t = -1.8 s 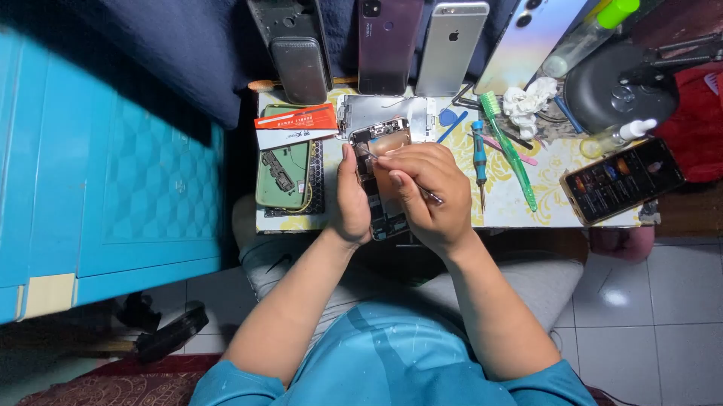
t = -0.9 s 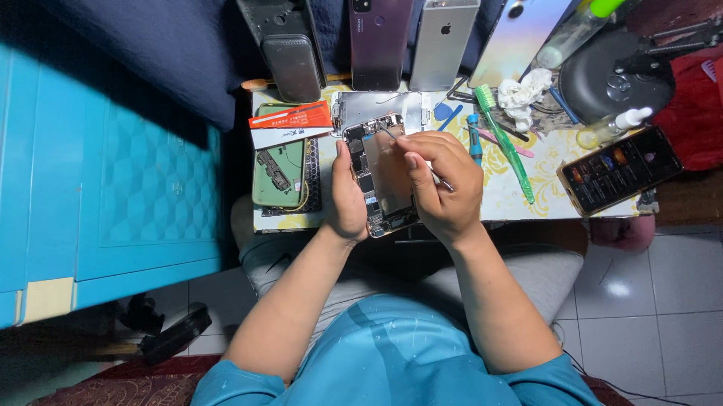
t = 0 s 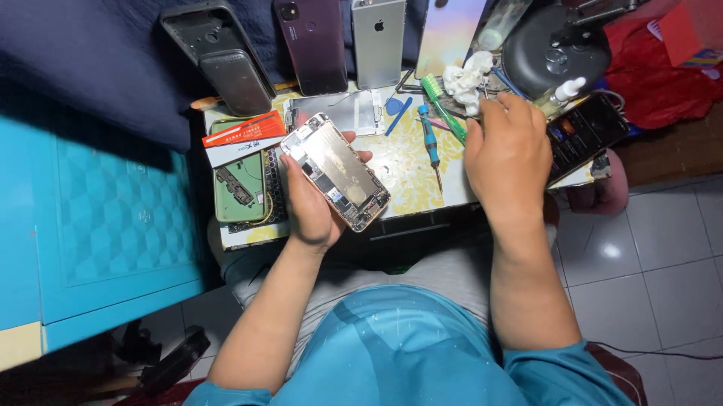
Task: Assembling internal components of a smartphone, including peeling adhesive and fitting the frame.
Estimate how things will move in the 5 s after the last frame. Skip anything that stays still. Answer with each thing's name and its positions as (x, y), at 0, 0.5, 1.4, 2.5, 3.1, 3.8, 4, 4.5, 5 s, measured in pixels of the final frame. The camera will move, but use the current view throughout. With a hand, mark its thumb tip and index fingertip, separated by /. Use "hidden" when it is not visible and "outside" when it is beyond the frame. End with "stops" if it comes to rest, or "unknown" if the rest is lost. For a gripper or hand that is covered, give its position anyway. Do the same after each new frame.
opened smartphone chassis: (336, 171) (363, 181) (357, 187) (362, 181) stops
thin black stick: (411, 90) (411, 90) (411, 90) hidden hidden hidden (383, 94) (365, 152) (355, 182)
left hand: (286, 154)/(327, 124) (356, 198)/(314, 156) (340, 218)/(343, 174) (276, 200)/(326, 213) (327, 182)/(334, 218) (302, 181)/(341, 204) (344, 145)/(352, 141) (361, 140)/(361, 148) (341, 169)/(342, 171)
right hand: (475, 122)/(485, 108) (470, 122)/(471, 119) (465, 114)/(473, 113) (413, 86)/(414, 96) (425, 79)/(426, 100) (397, 96)/(413, 93) (392, 96)/(410, 94) (375, 146)/(372, 144) (362, 174)/(362, 188)

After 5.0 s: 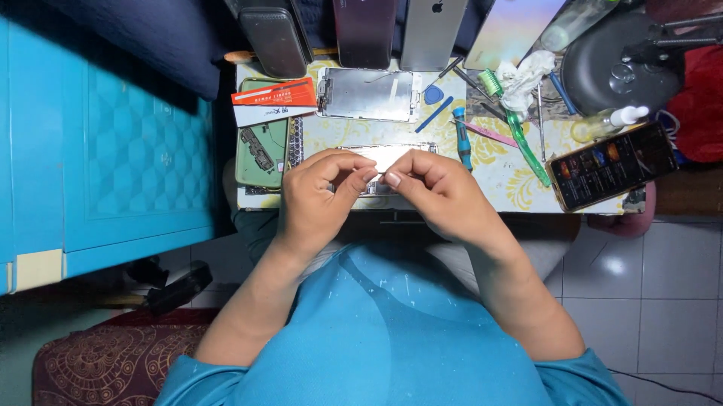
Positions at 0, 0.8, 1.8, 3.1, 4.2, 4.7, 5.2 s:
opened smartphone chassis: (387, 167) (387, 167) (370, 180) stops
thin black stick: (380, 174) (378, 196) (364, 170) (332, 167) (339, 151) (342, 156) (350, 145)
left hand: (370, 165)/(370, 166) (377, 197)/(372, 193) (386, 228)/(375, 200) (360, 213)/(373, 200) (363, 211)/(378, 197) stops
right hand: (390, 172)/(387, 185) (387, 199)/(375, 201) (375, 168)/(371, 161) (343, 162)/(347, 171) (355, 145)/(360, 153) (352, 150)/(357, 155) (357, 147)/(362, 148)

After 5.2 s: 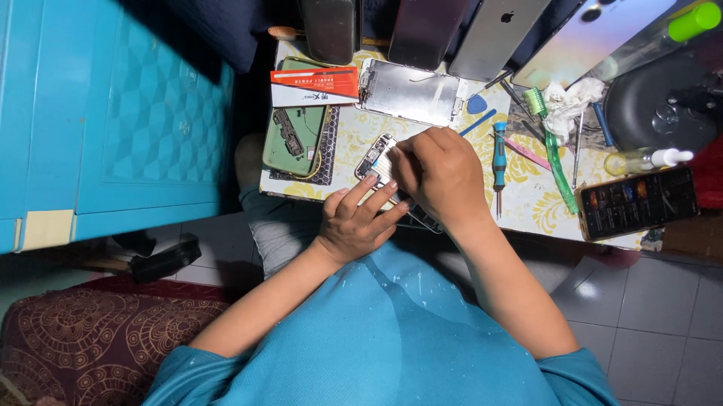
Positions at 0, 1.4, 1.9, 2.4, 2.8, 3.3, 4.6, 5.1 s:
thin black stick: (393, 144) (395, 142) (412, 155) (391, 142) (432, 169) (421, 160) (408, 150) (407, 149)
right hand: (400, 147)/(404, 150) (400, 155)/(411, 159) (422, 165)/(430, 176) (402, 151)/(411, 159) (446, 181)/(453, 191) (435, 169)/(443, 182) (421, 164)/(428, 169) (419, 159)/(433, 172)

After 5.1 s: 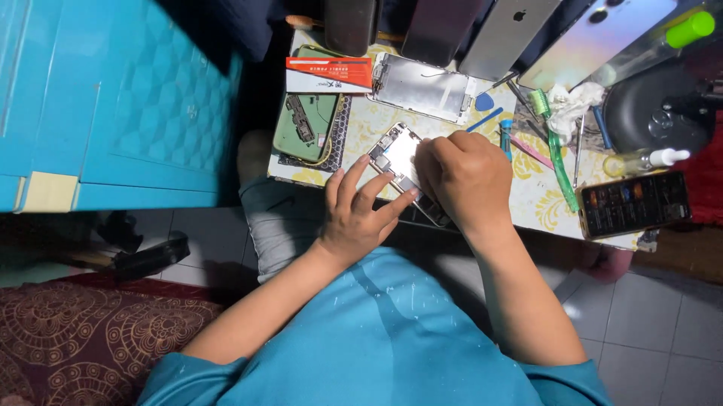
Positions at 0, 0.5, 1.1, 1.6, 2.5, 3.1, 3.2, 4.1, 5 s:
thin black stick: (417, 138) (397, 138) (382, 157) (385, 156) (379, 159) (403, 183) (408, 188) (394, 181) (434, 215)
left hand: (398, 203)/(418, 189) (398, 204)/(412, 194) (395, 213)/(398, 192) (381, 181)/(390, 73) (385, 178)/(396, 81) (385, 180)/(402, 83) (385, 182)/(403, 83) (383, 182)/(412, 84) (382, 181)/(417, 87)
right hand: (428, 148)/(442, 161) (404, 145)/(420, 152) (393, 168)/(401, 163) (393, 161)/(392, 159) (385, 159)/(394, 163) (411, 187)/(412, 188) (414, 190)/(420, 193) (401, 184)/(419, 195) (446, 218)/(437, 216)

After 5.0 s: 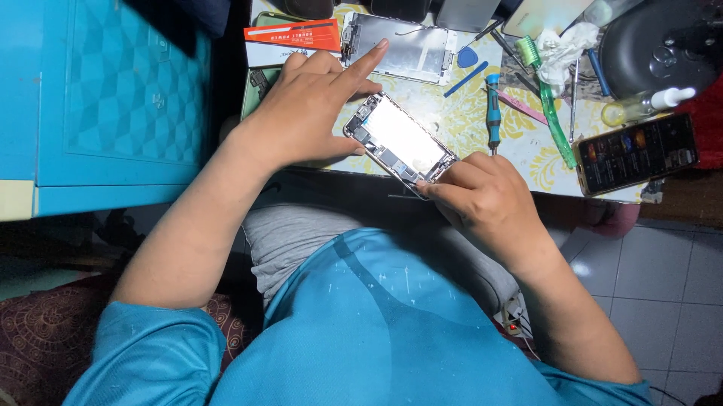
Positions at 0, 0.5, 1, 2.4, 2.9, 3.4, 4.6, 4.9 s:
opened smartphone chassis: (401, 144) (402, 145) (395, 144) (407, 130) stops
thin black stick: (417, 185) (421, 189) (363, 141) (391, 110) (381, 110) (380, 109) (406, 155) (514, 49)
left hand: (361, 155)/(383, 44) (362, 154)/(380, 44) (362, 149)/(367, 40) (383, 161)/(362, 68) (384, 162)/(353, 70) (386, 161)/(358, 71) (406, 145)/(390, 158) (389, 142)/(370, 154)
right hand: (429, 187)/(420, 186) (435, 192)/(426, 189) (364, 141)/(376, 144) (394, 105)/(403, 106) (384, 104)/(395, 121) (383, 101)/(392, 113) (428, 156)/(423, 151) (550, 82)/(537, 55)

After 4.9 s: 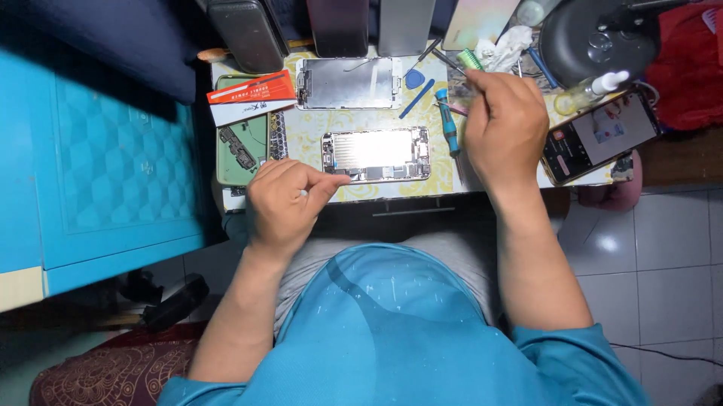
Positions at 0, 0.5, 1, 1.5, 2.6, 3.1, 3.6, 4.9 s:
red and white battery pack: (252, 97) (252, 97) (252, 97) (252, 97) (247, 79) (352, 220) (381, 236) (344, 208)
left hand: (346, 176)/(331, 190) (327, 211)/(336, 132) (361, 263)/(399, 228) (244, 188)/(289, 243) (277, 102)/(260, 48) (337, 193)/(367, 184) (367, 201)/(409, 211) (342, 195)/(350, 160)
right hand: (486, 93)/(469, 72) (359, 265)/(354, 162) (434, 132)/(400, 122) (489, 162)/(468, 152) (503, 163)/(500, 156) (475, 162)/(475, 154) (416, 201)/(411, 184) (504, 140)/(511, 139)

